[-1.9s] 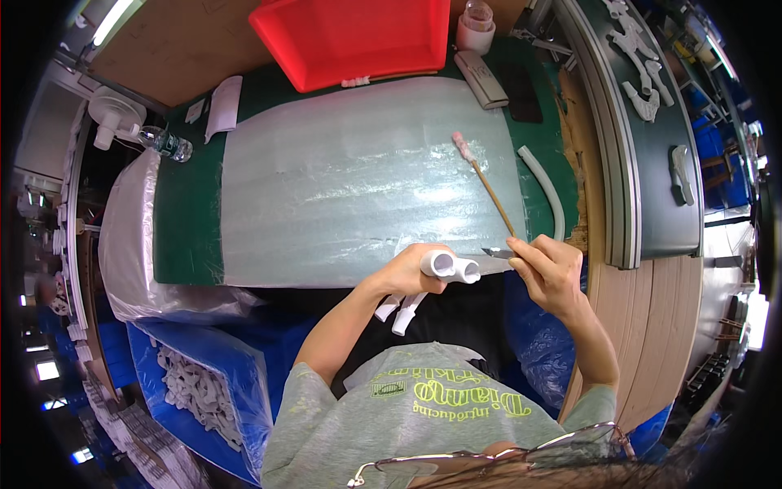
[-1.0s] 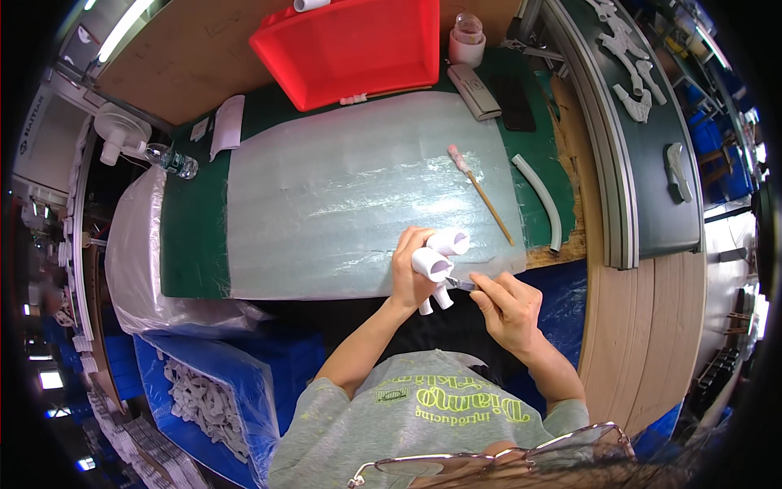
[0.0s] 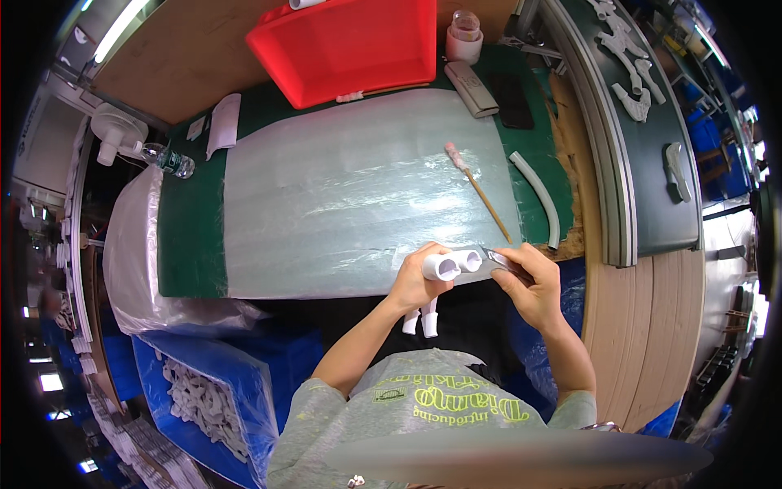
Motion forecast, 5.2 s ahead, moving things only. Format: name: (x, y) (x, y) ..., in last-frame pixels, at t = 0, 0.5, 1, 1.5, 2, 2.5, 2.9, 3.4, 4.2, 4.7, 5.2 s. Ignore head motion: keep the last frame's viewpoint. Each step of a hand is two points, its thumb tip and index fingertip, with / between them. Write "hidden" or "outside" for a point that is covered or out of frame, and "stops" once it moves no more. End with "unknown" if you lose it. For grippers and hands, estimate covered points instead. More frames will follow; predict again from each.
white curved plastic bracket with tube socket: (437, 289) (430, 315) (419, 317) (419, 318) (418, 323) (432, 315) (432, 335) (439, 347) (406, 193) (361, 191) (362, 195)
white curved plastic bracket with tube socket: (428, 281) (410, 324) (408, 302) (412, 301) (416, 304) (415, 298) (424, 305) (435, 312) (396, 203) stops
small metal trimming knife: (501, 260) (489, 268) (485, 285) (482, 288) (482, 288) (510, 257) (500, 259) (484, 274) (452, 146) (444, 205) (451, 242)
left hand: (450, 282)/(453, 264) (452, 298)/(458, 280) (436, 315)/(443, 302) (438, 314)/(452, 300) (436, 321)/(446, 308) (452, 309)/(456, 293) (458, 326)/(469, 314) (472, 342)/(481, 335) (370, 164)/(393, 172) (364, 185)/(374, 173) (377, 204)/(377, 181)
right hand: (494, 274)/(498, 253) (486, 275)/(488, 274) (496, 293)/(498, 279) (495, 295)/(491, 279) (496, 294)/(495, 276) (514, 267)/(517, 247) (510, 267)/(511, 251) (479, 293)/(469, 268) (435, 166)/(435, 153) (436, 216)/(437, 208) (466, 252)/(464, 236)

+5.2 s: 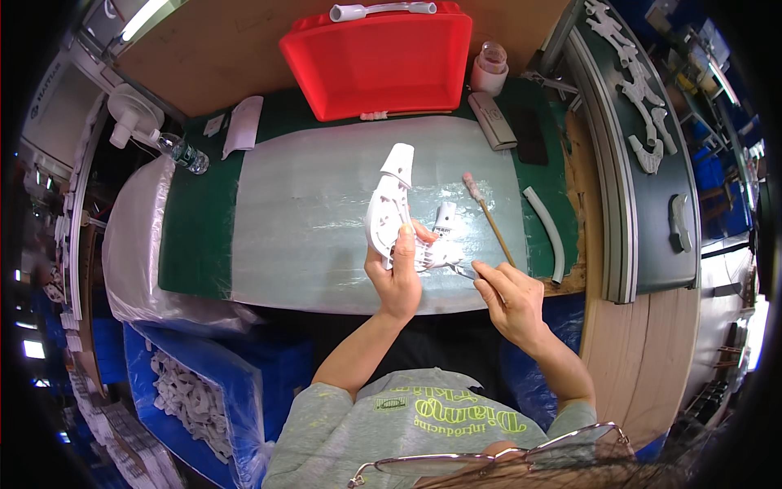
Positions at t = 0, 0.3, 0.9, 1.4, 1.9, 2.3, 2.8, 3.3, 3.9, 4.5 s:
white curved plastic bracket with tube socket: (389, 220) (396, 222) (396, 228) (418, 230) (427, 233) (417, 239) (429, 241) (437, 254) (444, 269) (422, 304)
small metal trimming knife: (467, 271) (465, 272) (465, 275) (466, 282) (479, 282) (495, 272) (491, 281) (497, 295) (498, 317) (501, 296)
left hand: (403, 230)/(404, 207) (410, 235)/(415, 223) (411, 238)/(414, 218) (428, 234)/(433, 226) (436, 235)/(441, 230) (418, 231)/(433, 226) (429, 241)/(441, 232) (412, 241)/(451, 239) (417, 251)/(456, 251) (417, 274)/(436, 301)
right hand: (480, 283)/(479, 267) (480, 284)/(480, 268) (480, 285)/(480, 270) (496, 286)/(486, 269) (507, 283)/(492, 266) (502, 283)/(502, 270) (472, 297)/(465, 279) (474, 306)/(473, 288) (473, 325)/(475, 303) (481, 300)/(476, 281)

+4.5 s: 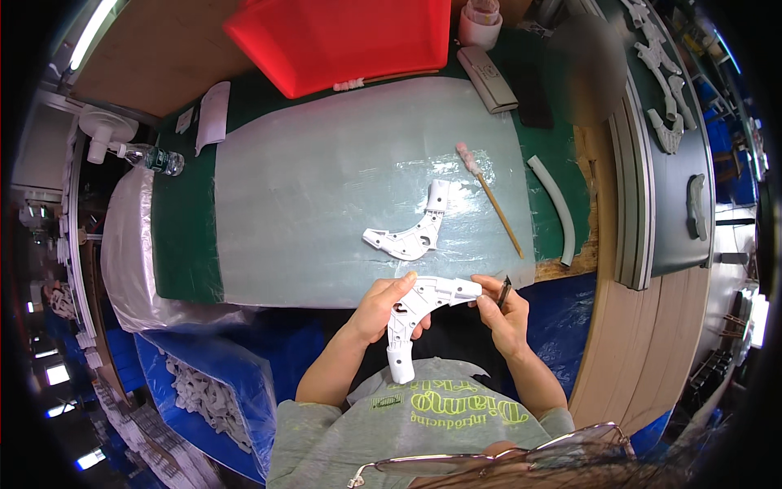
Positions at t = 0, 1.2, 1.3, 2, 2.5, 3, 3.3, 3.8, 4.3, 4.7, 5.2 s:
white curved plastic bracket with tube socket: (417, 304) (414, 303) (412, 305) (412, 311) (419, 309) (423, 309) (426, 302) (462, 312) stops
small metal trimming knife: (503, 292) (497, 283) (498, 283) (500, 289) (498, 278) (499, 278) (515, 275) (508, 270) (513, 275) (525, 275) (527, 283)
left hand: (408, 273)/(432, 299) (405, 277)/(424, 303) (404, 276)/(425, 304) (408, 282)/(435, 306) (410, 283)/(431, 303) (415, 292)/(432, 303) (410, 282)/(442, 290) (456, 345)/(449, 289) (443, 339)/(438, 286) (428, 330)/(407, 276) (415, 318)/(395, 268)
right hand: (481, 298)/(477, 275) (475, 298)/(466, 286) (475, 299)/(466, 286) (472, 305)/(469, 297) (476, 295)/(469, 290) (479, 293)/(471, 286) (492, 284)/(483, 277) (490, 284)/(476, 265) (490, 288)/(474, 282) (505, 284)/(488, 279) (504, 293)/(490, 286)

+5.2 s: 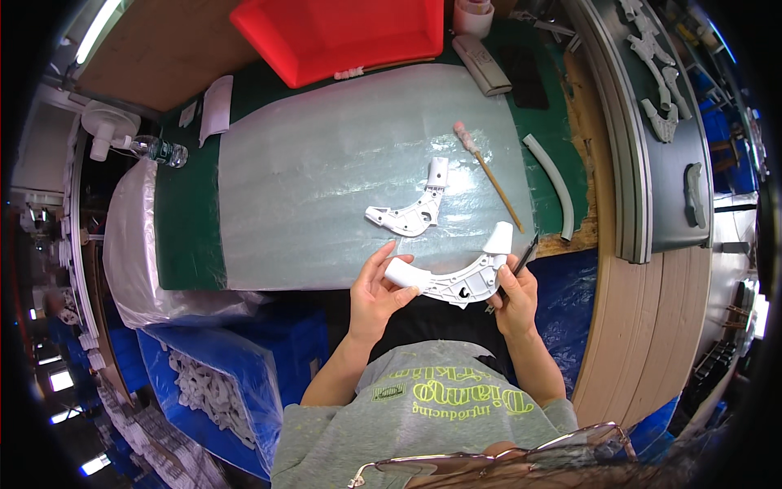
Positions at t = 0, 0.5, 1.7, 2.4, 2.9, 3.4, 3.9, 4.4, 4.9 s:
white curved plastic bracket with tube socket: (462, 284) (441, 277) (437, 274) (449, 278) (472, 265) (468, 264) (468, 264) (403, 248) (419, 238)
small metal trimming knife: (525, 256) (502, 281) (505, 281) (519, 254) (503, 240) (500, 233) (498, 240) (505, 272) (517, 270)
left hand: (415, 293)/(394, 245) (397, 275)/(386, 244) (399, 274)/(383, 236) (425, 297)/(419, 257) (474, 312)/(466, 283) (477, 314)/(464, 289) (474, 310)/(462, 283) (443, 294)/(450, 270) (416, 285)/(362, 236)
right hand: (503, 266)/(489, 260) (481, 294)/(471, 270) (475, 298)/(469, 282) (486, 287)/(480, 265) (491, 251)/(480, 237) (487, 246)/(474, 231) (482, 254)/(472, 246) (484, 287)/(479, 258) (490, 289)/(479, 260)

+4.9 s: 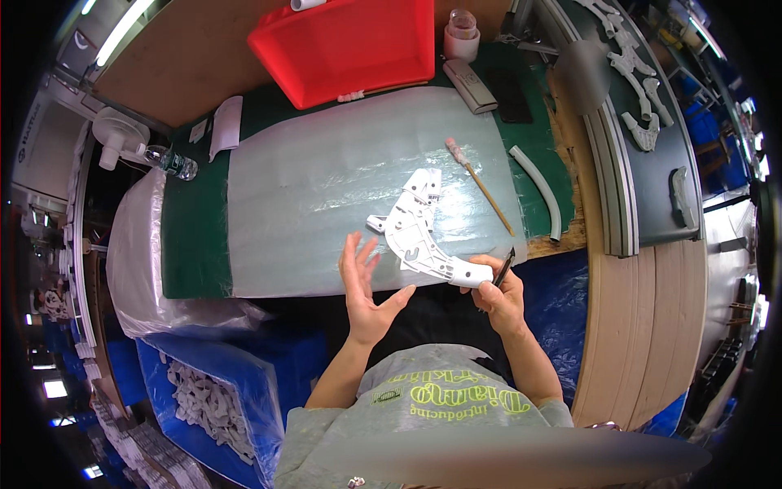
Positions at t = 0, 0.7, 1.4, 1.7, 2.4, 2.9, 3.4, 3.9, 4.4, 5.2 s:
white curved plastic bracket with tube socket: (414, 242) (407, 228) (411, 225) (405, 226) (388, 254) (379, 263) (360, 214) (325, 216) (317, 214) (393, 243)
white curved plastic bracket with tube socket: (422, 216) (422, 216) (422, 216) (422, 216) (422, 216) (422, 216) (422, 216) (400, 223) (432, 241) (434, 223)
small metal trimming knife: (505, 268) (492, 265) (460, 267) (484, 245) (477, 226) (484, 181) (481, 188) (424, 169) (474, 201) (471, 223)
left hand: (413, 283)/(363, 238) (410, 249)/(425, 239) (410, 249)/(425, 236) (416, 255)/(428, 240) (376, 269)/(392, 276) (370, 265)/(379, 278) (363, 233)/(373, 237) (334, 236)/(317, 224) (333, 237)/(339, 217) (431, 253)/(417, 231)
right hand: (480, 286)/(470, 261) (469, 277)/(472, 248) (468, 275)/(468, 255) (489, 257)/(491, 244) (469, 233)/(470, 221) (486, 193)/(486, 182) (481, 199)/(487, 188) (419, 183)/(429, 167) (443, 226)/(445, 191) (433, 231)/(453, 205)

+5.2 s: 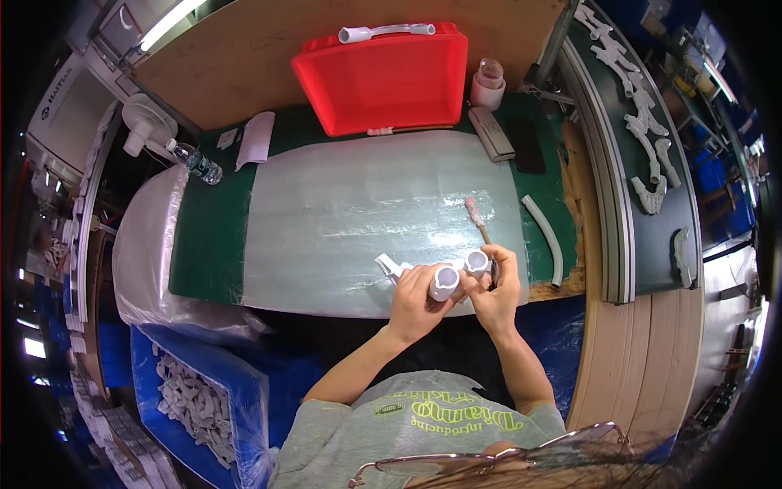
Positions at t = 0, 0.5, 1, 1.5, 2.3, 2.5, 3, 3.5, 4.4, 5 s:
white curved plastic bracket with tube socket: (422, 281) (418, 281) (425, 320) (441, 314) (410, 291) (424, 305) (420, 298) (417, 300) (411, 295) (400, 303)
white curved plastic bracket with tube socket: (464, 269) (458, 280) (453, 312) (458, 278) (455, 301) (449, 310) (440, 287) (436, 285) (430, 287) (425, 302)
small metal trimming knife: (494, 270) (477, 287) hidden hidden (497, 271) (493, 272) (489, 270) (459, 286) (477, 275) (466, 299)
left hand: (454, 293)/(445, 272) (449, 293)/(439, 263) (440, 334)/(459, 290) (466, 302)/(462, 288) (447, 301)/(457, 277) (460, 308)/(463, 287) (442, 285)/(437, 266) (437, 283)/(429, 265) (439, 280)/(426, 264) (428, 309)/(438, 287)
right hand: (459, 274)/(479, 252) (445, 292)/(461, 263) (444, 336)/(437, 307) (443, 312)/(448, 270) (472, 291)/(465, 262) (474, 294)/(458, 275) (485, 278)/(481, 258) (465, 296)/(467, 277) (485, 285)/(485, 269) (483, 303)/(482, 288)

